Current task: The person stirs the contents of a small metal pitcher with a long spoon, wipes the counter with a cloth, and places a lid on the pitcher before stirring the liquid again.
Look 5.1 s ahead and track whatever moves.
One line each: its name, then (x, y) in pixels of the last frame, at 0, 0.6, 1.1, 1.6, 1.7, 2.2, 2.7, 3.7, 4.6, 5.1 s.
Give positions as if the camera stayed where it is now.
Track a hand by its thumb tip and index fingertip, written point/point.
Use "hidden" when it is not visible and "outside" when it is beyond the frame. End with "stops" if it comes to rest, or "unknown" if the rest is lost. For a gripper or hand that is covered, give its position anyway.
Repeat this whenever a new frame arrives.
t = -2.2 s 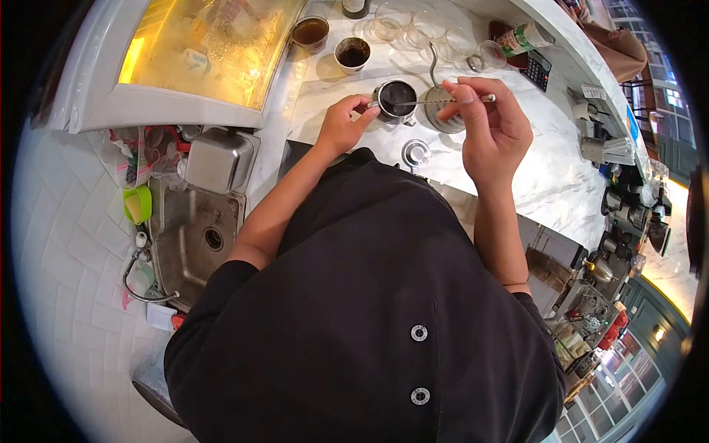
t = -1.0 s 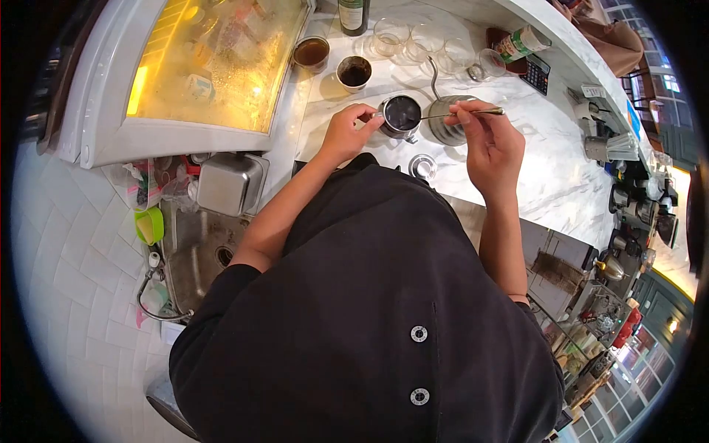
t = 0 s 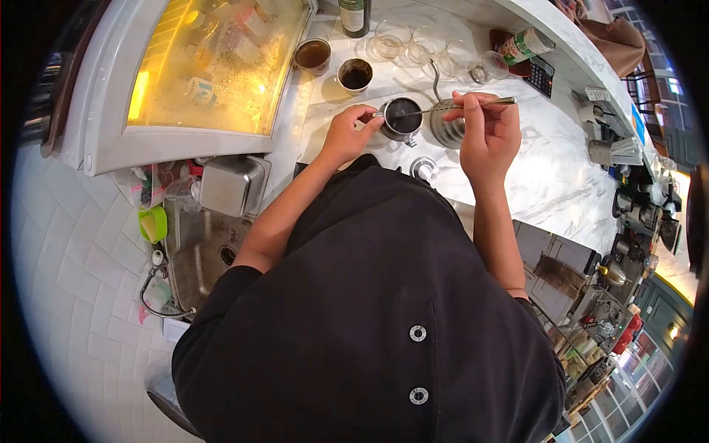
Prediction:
long metal bar spoon: (456, 107) (466, 114) (450, 135) (445, 114) (450, 112) (448, 117) (456, 117) (454, 119) (452, 109) (447, 132)
right hand: (468, 100)/(473, 102) (486, 107)/(493, 114) (451, 129)/(465, 122) (456, 99)/(456, 101) (461, 98)/(461, 101) (456, 104)/(458, 105) (450, 116)/(446, 109) (447, 112)/(453, 116) (452, 101)/(453, 92) (439, 122)/(441, 111)

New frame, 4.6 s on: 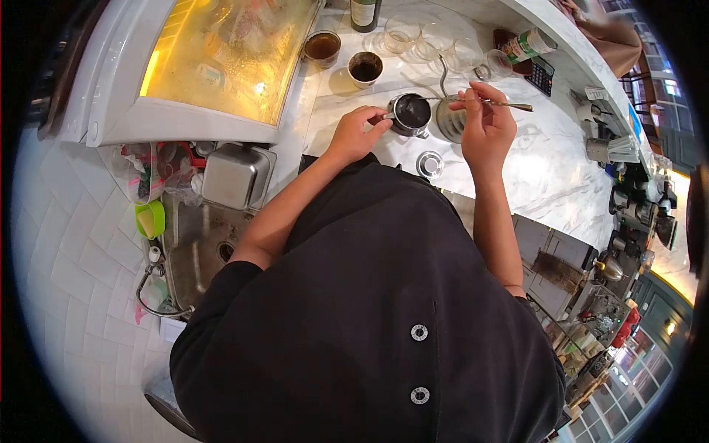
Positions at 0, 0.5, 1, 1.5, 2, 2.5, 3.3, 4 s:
long metal bar spoon: (468, 101) (465, 122) (466, 99) (458, 120) (470, 102) (450, 106) (453, 122) (461, 94)
right hand: (468, 93)/(469, 85) (457, 112)/(460, 101) (479, 94)/(477, 82) (460, 107)/(452, 98) (496, 93)/(483, 83) (468, 94)/(452, 87) (465, 106)/(460, 96) (497, 83)/(494, 77)

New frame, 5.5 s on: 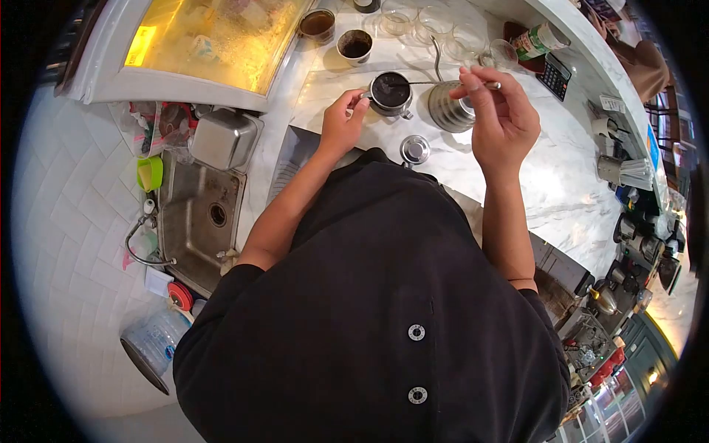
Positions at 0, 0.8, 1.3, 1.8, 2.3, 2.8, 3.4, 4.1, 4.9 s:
long metal bar spoon: (443, 83) (409, 83) (422, 56) (434, 86) (419, 64) (433, 91) (434, 68) (448, 99) (466, 99)
left hand: (368, 103)/(366, 96) (370, 114)/(366, 110) (368, 115)/(366, 108) (368, 114)/(365, 107) (369, 114)/(364, 110) (369, 112)/(366, 107) (369, 112)/(367, 106) (369, 113)/(366, 106) (345, 107)/(343, 97)
right hand: (471, 81)/(471, 70) (398, 72)/(401, 67) (453, 29)/(452, 28) (450, 72)/(465, 68) (441, 46)/(447, 34) (448, 77)/(455, 70) (467, 54)/(469, 46) (473, 87)/(483, 68) (484, 88)/(488, 77)

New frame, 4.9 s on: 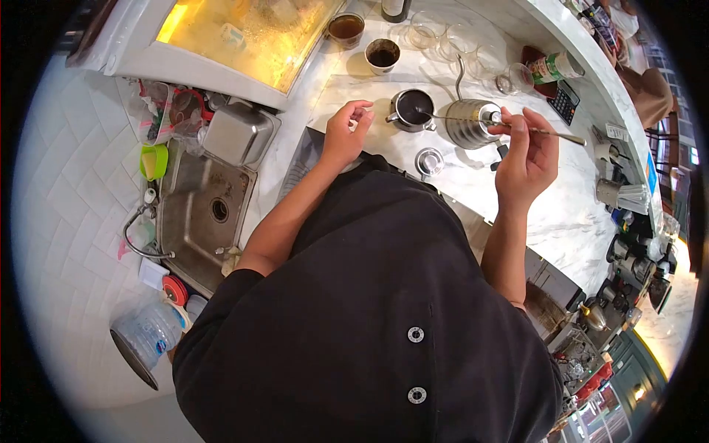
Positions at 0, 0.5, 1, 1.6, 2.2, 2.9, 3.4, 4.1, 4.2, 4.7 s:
long metal bar spoon: (495, 124) (536, 127) (433, 29) (397, 16) (396, 20) stops
left hand: (371, 115)/(369, 105) (360, 102)/(359, 95) (364, 79)/(355, 66) (384, 72)/(368, 49) (384, 73)/(370, 51) (350, 117)/(344, 103) (364, 136)/(360, 121) (380, 179)/(376, 166) (376, 181)/(373, 166) (373, 176)/(369, 163)
right hand: (516, 118)/(520, 108) (553, 122)/(556, 113) (446, 14)/(441, 3) outside (395, 3)/outside (464, 74)/(465, 64) (441, 171)/(448, 161) (421, 188)/(439, 170) (421, 190)/(436, 171) (416, 188)/(415, 192)

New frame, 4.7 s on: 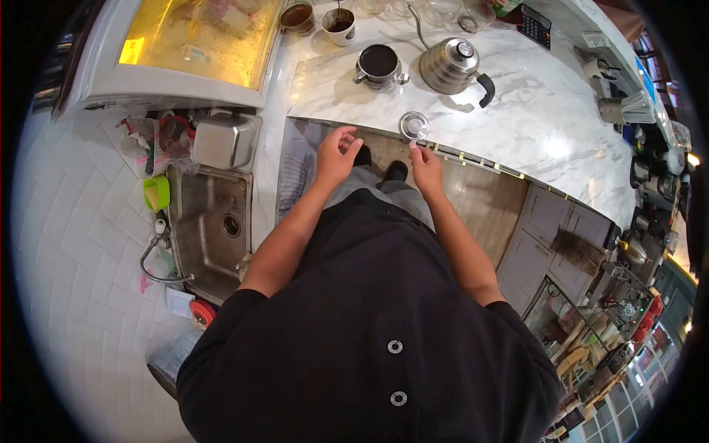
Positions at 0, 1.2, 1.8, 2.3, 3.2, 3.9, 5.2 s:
small metal pitcher: (379, 65) (379, 65) (379, 65) (379, 65) (397, 99) (509, 144) (519, 126)
round metal lid: (413, 125) (383, 61) (382, 63) (382, 63) (400, 93) (517, 141) (531, 124)
left hand: (360, 143)/(353, 131) (333, 103)/(327, 90) (340, 95)/(334, 81) (348, 88)/(346, 67) (368, 100)/(370, 92) (497, 149)/(497, 139) (456, 168)/(453, 157)
right hand: (410, 146)/(412, 152) (395, 66)/(400, 80) (406, 66)/(411, 75) (401, 87)/(407, 81) (416, 119)/(413, 128) (517, 162)/(510, 169) (510, 172)/(504, 177)

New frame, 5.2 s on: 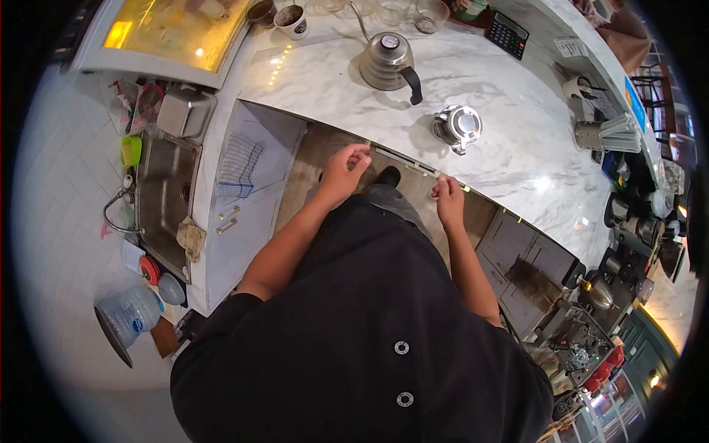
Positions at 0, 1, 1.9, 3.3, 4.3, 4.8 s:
stained beige cloth: (191, 238) (191, 238) (191, 238) (312, 79) (270, 60) (251, 62)
left hand: (368, 160)/(368, 150) (253, 228)/(251, 218) (175, 265)/(174, 260) (240, 152)/(239, 140) (235, 133)/(230, 118) (232, 138)/(227, 124)
right hand: (440, 177)/(435, 182) (336, 205)/(344, 202) (202, 250)/(193, 233) (306, 93)/(313, 68) (258, 69)/(254, 55) (244, 69)/(238, 61)

